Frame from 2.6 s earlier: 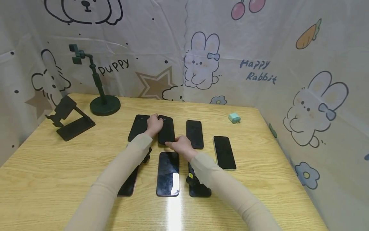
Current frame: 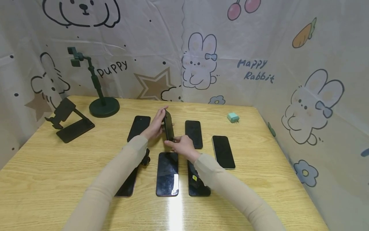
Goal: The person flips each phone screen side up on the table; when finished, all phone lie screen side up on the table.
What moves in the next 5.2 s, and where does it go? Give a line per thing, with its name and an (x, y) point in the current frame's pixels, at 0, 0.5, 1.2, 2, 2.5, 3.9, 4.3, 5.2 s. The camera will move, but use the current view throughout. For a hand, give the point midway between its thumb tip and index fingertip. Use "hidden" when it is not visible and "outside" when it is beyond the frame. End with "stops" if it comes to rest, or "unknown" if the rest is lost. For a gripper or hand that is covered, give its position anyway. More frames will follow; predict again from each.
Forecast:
left hand: (166, 108) (165, 108) (163, 114) (160, 116) (161, 120) (162, 125) (163, 125) (150, 118)
right hand: (169, 138) (170, 138) (176, 137) (176, 142) (175, 143) (176, 144) (176, 143) (166, 140)

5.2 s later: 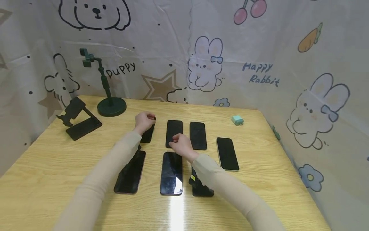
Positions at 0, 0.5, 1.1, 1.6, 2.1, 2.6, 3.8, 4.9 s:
left hand: (156, 119) (148, 119) (145, 118) (146, 118) (146, 120) (141, 118) (144, 109) (146, 107)
right hand: (171, 140) (158, 143) (155, 142) (154, 142) (152, 145) (153, 145) (148, 139) (148, 139)

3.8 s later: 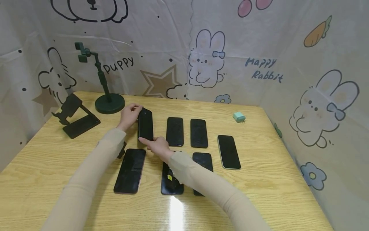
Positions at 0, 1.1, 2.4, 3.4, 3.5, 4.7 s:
left hand: (143, 107) (145, 105) (144, 109) (141, 112) (141, 112) (138, 118)

